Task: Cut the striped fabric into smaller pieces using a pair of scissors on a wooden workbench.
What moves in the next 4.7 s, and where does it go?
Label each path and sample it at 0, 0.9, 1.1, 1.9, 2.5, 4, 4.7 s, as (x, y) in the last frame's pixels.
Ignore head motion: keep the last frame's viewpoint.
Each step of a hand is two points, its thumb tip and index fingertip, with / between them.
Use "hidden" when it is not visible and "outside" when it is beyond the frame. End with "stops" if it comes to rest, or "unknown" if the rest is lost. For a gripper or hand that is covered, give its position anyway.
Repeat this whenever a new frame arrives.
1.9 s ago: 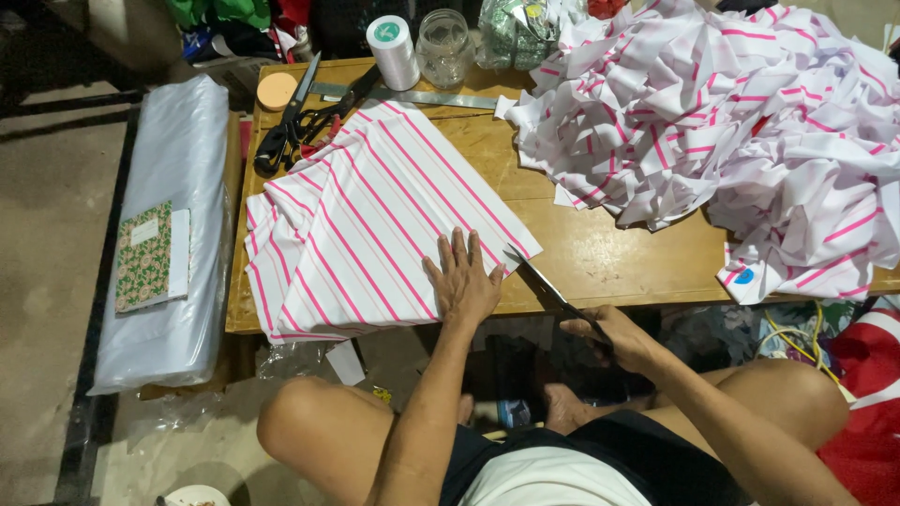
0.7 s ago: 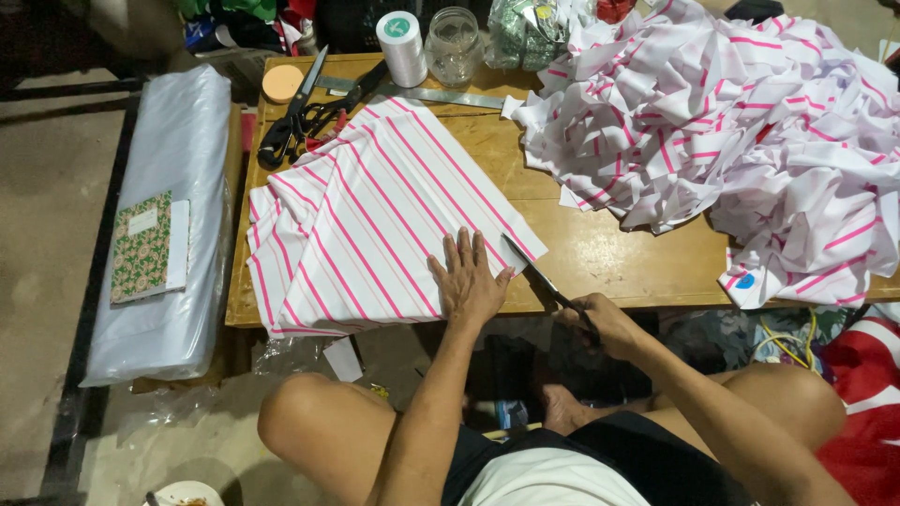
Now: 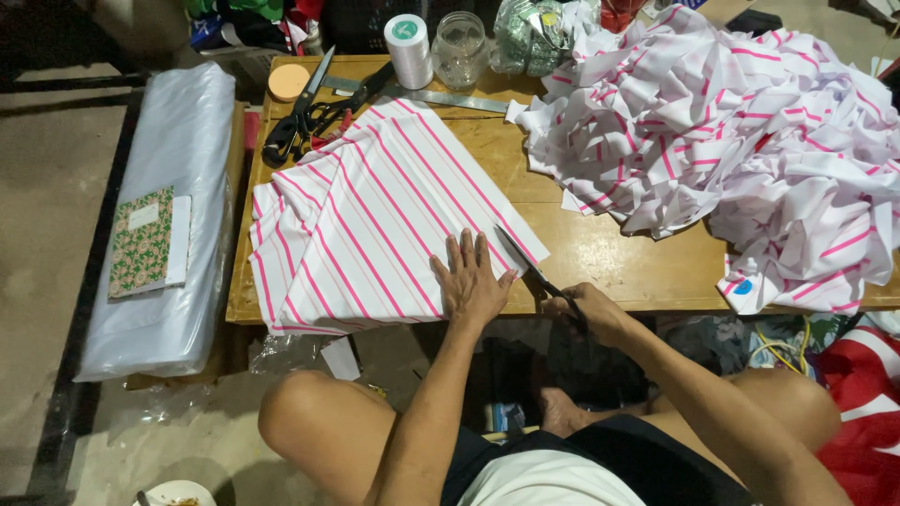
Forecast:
black-handled scissors: (540, 280) (528, 257) (528, 260) (511, 241) (503, 230) (479, 202) (474, 191)
left hand: (514, 270)/(481, 236) (520, 272)/(484, 236) (519, 272)/(486, 235) (501, 293)/(488, 237) (506, 293)/(487, 243) (510, 286)/(488, 258) (504, 291)/(488, 256)
right hand: (540, 305)/(556, 316) (519, 272)/(532, 285) (520, 274)/(534, 286) (502, 256)/(518, 271) (491, 242)/(508, 260) (475, 215)/(488, 224) (466, 204)/(477, 213)

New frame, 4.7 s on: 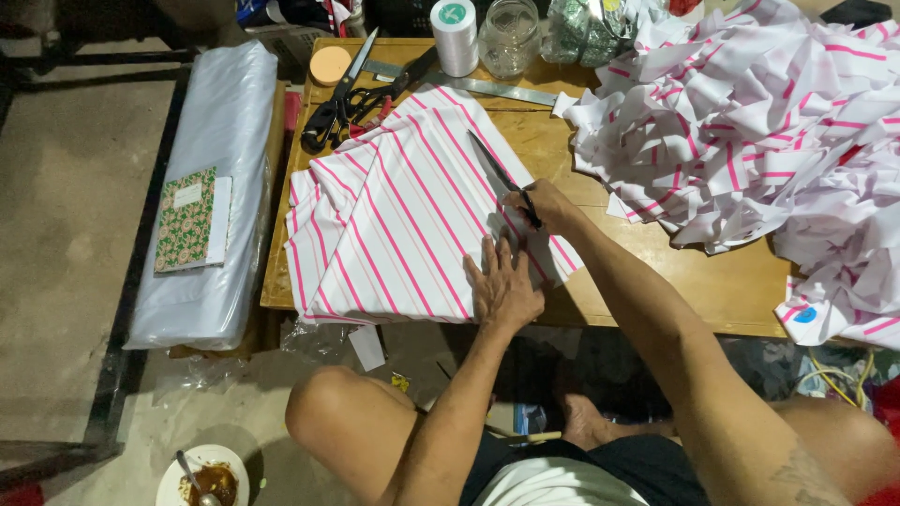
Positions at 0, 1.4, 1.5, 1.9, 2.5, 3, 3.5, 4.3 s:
black-handled scissors: (513, 187) (574, 274) (574, 275) (564, 263) (562, 265) (552, 250) (545, 240) (543, 242)
pink-striped white fabric panel: (420, 216) (448, 254) stops
left hand: (538, 295)/(523, 256) (523, 243)/(501, 204) (524, 245)/(504, 206) (525, 248)/(503, 206) (527, 250)/(499, 207) (527, 252)/(499, 208) (525, 254)/(498, 209) (502, 213)/(475, 178)
right hand: (503, 200)/(515, 209) (562, 290)/(578, 305) (563, 292)/(579, 307) (553, 277)/(570, 293) (554, 282)/(568, 296) (544, 266)/(560, 281) (536, 255)/(552, 269) (530, 257)/(548, 272)

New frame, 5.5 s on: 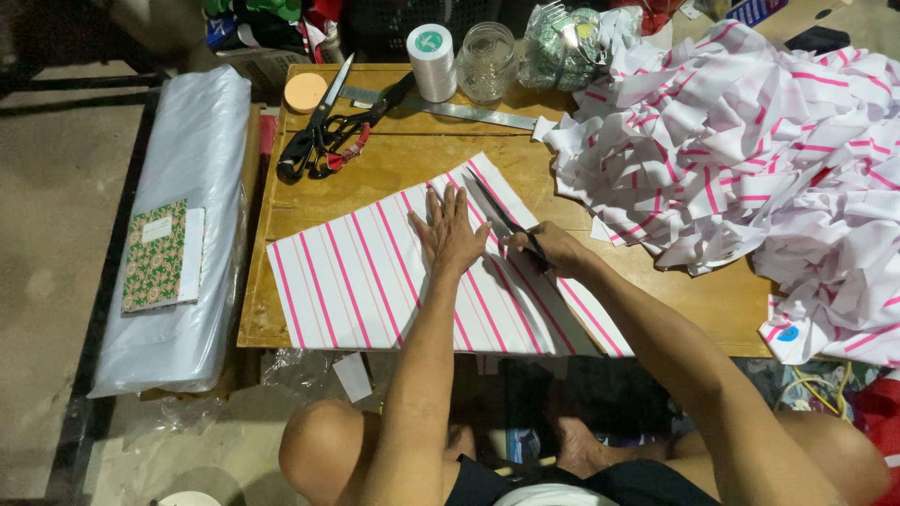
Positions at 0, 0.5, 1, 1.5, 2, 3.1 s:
black-handled scissors: (513, 226) (507, 221) (505, 216) (518, 224) (576, 209) (600, 235)
pink-striped white fabric panel: (433, 271) (432, 271) (431, 270) (429, 273) (405, 280) (405, 276)
left hand: (489, 226)/(462, 190) (489, 226)/(460, 192) (487, 226)/(459, 192) (487, 227)/(460, 192) (462, 218)/(435, 186) (552, 262)/(554, 252)
right hand: (500, 240)/(521, 256) (496, 234)/(515, 248) (493, 227)/(512, 241) (508, 239)/(528, 255) (584, 254)/(595, 243) (622, 273)/(628, 265)

